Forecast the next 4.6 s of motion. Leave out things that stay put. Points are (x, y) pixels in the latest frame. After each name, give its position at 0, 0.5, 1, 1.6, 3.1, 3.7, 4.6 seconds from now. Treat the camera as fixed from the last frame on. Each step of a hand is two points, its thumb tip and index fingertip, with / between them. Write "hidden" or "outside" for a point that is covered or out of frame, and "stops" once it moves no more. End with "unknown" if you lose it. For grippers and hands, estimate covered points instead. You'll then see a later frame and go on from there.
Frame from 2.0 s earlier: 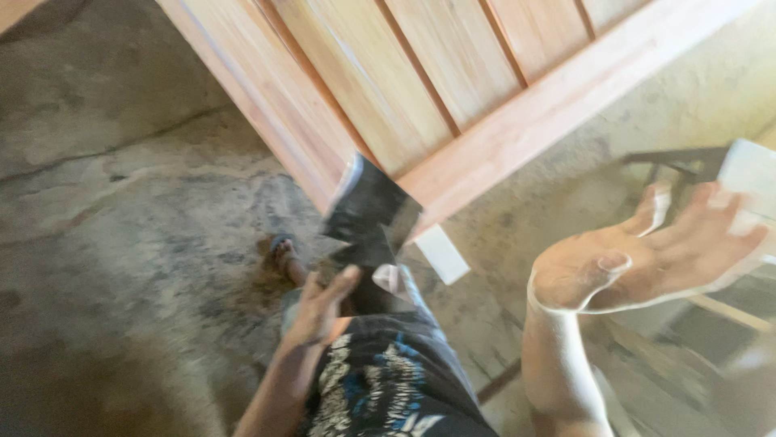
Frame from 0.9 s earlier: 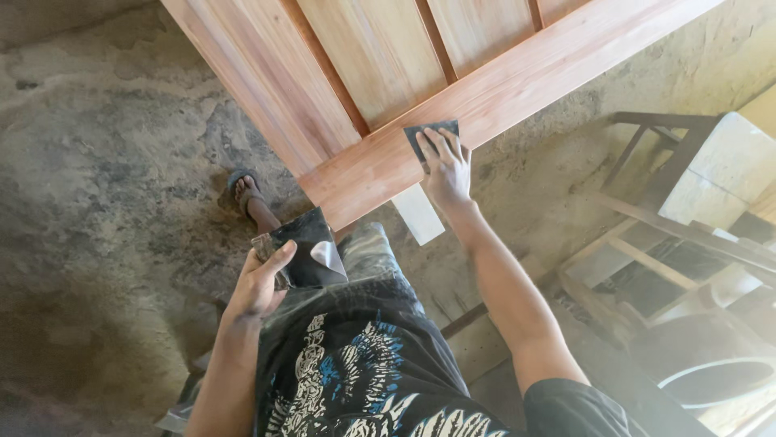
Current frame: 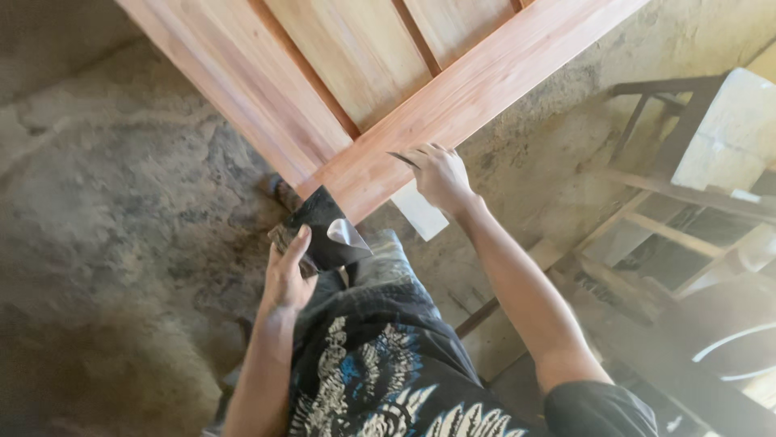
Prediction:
dark metal putty blade with a blob of filler: (324, 232) (370, 198) (338, 193) (251, 230) (232, 365) (248, 352) (251, 342)
flat rectangular metal scraper: (406, 160) (428, 213) (393, 206) (418, 149) (190, 250) (166, 224) (103, 169)
left hand: (303, 233)/(311, 222) (355, 198)/(363, 188) (333, 184)/(344, 165) (231, 231)/(239, 210) (221, 376)/(219, 351) (238, 361)/(238, 336) (239, 352)/(243, 325)
right hand: (414, 167)/(399, 154) (424, 231)/(414, 207) (423, 252)/(375, 230) (422, 181)/(398, 150) (215, 254)/(196, 270) (198, 221)/(173, 248) (153, 163)/(130, 198)

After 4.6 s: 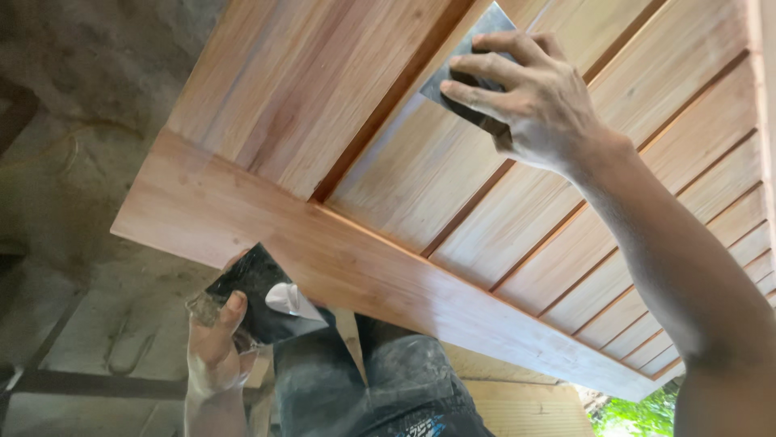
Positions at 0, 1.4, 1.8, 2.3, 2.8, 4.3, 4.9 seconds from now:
dark metal putty blade with a blob of filler: (262, 297) (302, 271) (304, 267) (297, 275) (322, 264) (361, 250) (369, 253)
flat rectangular metal scraper: (473, 69) (450, 98) (419, 137) (574, 85) (574, 50) outside (622, 11)
left hand: (240, 296)/(248, 254) (283, 270)/(298, 238) (283, 264)/(295, 232) (283, 271)/(294, 238) (310, 260)/(322, 229) (349, 243)/(359, 215) (359, 247)/(366, 215)
right hand: (481, 133)/(446, 104) (465, 114)/(453, 90) (436, 148)/(425, 122) (574, 95)/(552, 76) (558, 80)/(554, 52) (609, 16)/outside (643, 28)/outside

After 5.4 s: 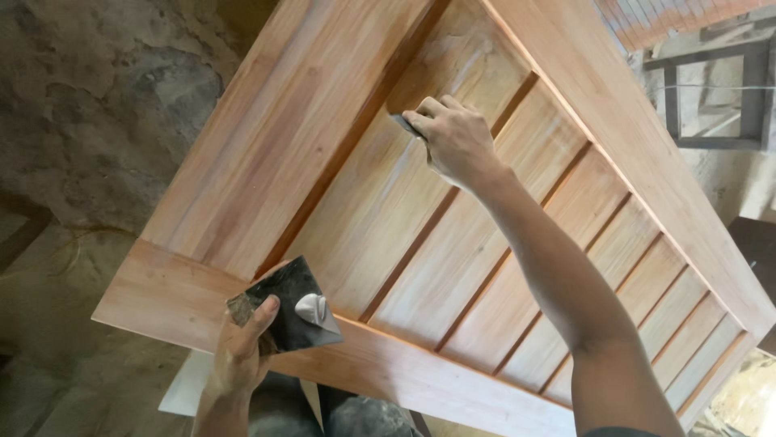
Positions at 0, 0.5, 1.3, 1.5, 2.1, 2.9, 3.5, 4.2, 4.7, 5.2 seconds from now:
dark metal putty blade with a blob of filler: (285, 308) (351, 234) (275, 148) (268, 192) (275, 236) (282, 257) (308, 242) (285, 246) (292, 248) (293, 242)
flat rectangular metal scraper: (409, 126) (419, 255) (434, 220) (488, 102) (424, 117) (499, 71) (425, 126) (455, 68) (461, 124) (416, 118)
left hand: (270, 298)/(286, 272) (335, 233)/(351, 227) (274, 135)/(287, 137) (250, 185)/(262, 195) (262, 224)/(278, 211) (273, 241)/(282, 232) (301, 230)/(317, 214) (273, 236)/(284, 227) (283, 235)/(297, 234) (283, 231)/(297, 229)
right hand: (421, 120)/(409, 112) (415, 267)/(403, 245) (432, 215)/(408, 202) (485, 108)/(473, 94) (424, 138)/(433, 102) (503, 78)/(502, 64) (438, 140)/(430, 124) (458, 97)/(431, 84) (469, 129)/(442, 104) (430, 129)/(421, 110)

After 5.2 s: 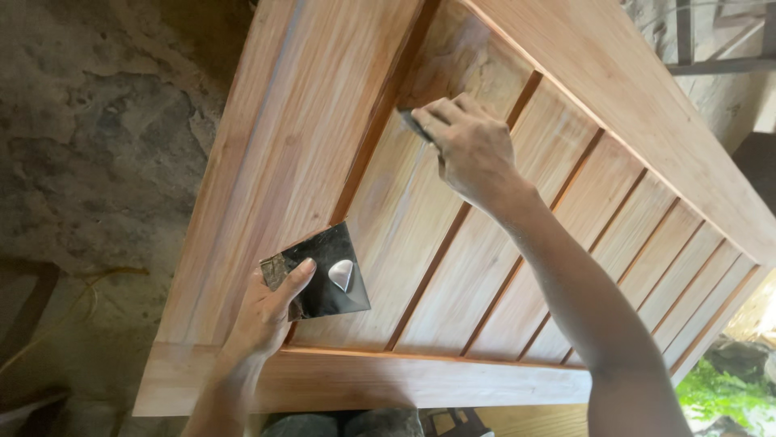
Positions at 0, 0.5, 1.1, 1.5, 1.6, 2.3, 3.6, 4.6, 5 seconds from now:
dark metal putty blade with a blob of filler: (319, 273) (320, 277) (322, 273) (328, 278) (326, 277) (318, 282) (349, 251) (269, 302) (274, 300)
flat rectangular metal scraper: (417, 124) (471, 77) (438, 71) (457, 76) (459, 66) (456, 72) (388, 263) (400, 77) (393, 72)
left hand: (309, 265)/(320, 258) (312, 268)/(328, 250) (314, 267)/(328, 248) (320, 270)/(335, 254) (316, 270)/(330, 250) (309, 277)/(324, 257) (337, 254)/(345, 252) (250, 302)/(263, 270) (257, 299)/(274, 270)
right hand: (433, 133)/(421, 115) (476, 125)/(448, 101) (451, 117)/(422, 95) (463, 93)/(442, 79) (466, 78)/(448, 57) (473, 115)/(438, 91) (400, 281)/(373, 261) (415, 93)/(390, 91) (416, 62)/(429, 51)

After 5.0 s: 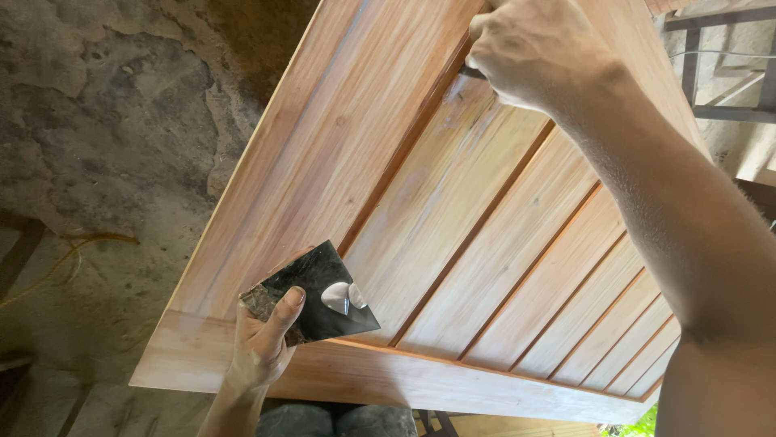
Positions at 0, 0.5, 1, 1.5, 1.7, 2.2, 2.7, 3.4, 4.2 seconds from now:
dark metal putty blade with a blob of filler: (312, 295) (309, 290) (310, 298) (326, 295) (335, 292) (350, 292) (354, 280) (387, 269) (472, 243)
flat rectangular metal scraper: (474, 70) (474, 62) (449, 82) (509, 91) (505, 111) (465, 129) (496, 68) (538, 246) (538, 282)
left hand: (296, 293)/(312, 261) (294, 289)/(309, 253) (295, 295)/(310, 258) (313, 289)/(328, 261) (321, 288)/(338, 254) (339, 289)/(353, 253) (341, 276)/(356, 245) (376, 265)/(391, 255) (475, 229)/(463, 231)
right hand: (503, 67)/(520, 58) (484, 70)/(472, 53) (469, 83)/(479, 72) (513, 126)/(482, 103) (518, 117)/(495, 102) (474, 122)/(458, 113) (518, 57)/(517, 56) (542, 257)/(544, 245) (524, 301)/(517, 296)

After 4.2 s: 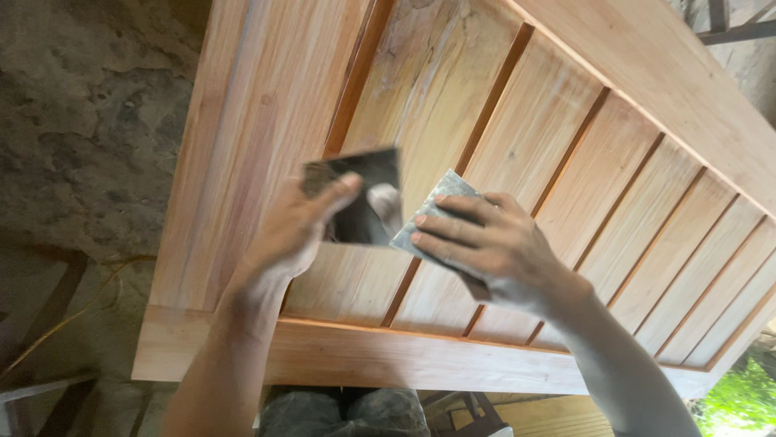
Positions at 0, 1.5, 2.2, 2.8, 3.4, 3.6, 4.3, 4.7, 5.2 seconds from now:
dark metal putty blade with a blob of filler: (356, 197) (338, 245) (414, 323) (404, 262) (344, 221) (348, 219) (338, 220) (338, 211) (338, 202)
flat rectangular metal scraper: (441, 222) (450, 175) (492, 284) (486, 279) (460, 101) (470, 138) (502, 132) (499, 140) (504, 102)
left hand: (344, 180)/(351, 188) (324, 238)/(331, 213) (413, 305)/(422, 301) (402, 248)/(403, 259) (337, 221)/(342, 225) (341, 218)/(351, 221) (334, 216)/(340, 211) (327, 211)/(334, 207) (329, 209)/(331, 193)
right hand: (436, 246)/(415, 240) (454, 174)/(441, 148) (502, 269)/(495, 253) (480, 295)/(462, 288) (472, 118)/(459, 89) (469, 153)/(459, 125) (508, 135)/(488, 126) (497, 148)/(493, 123) (513, 123)/(505, 100)

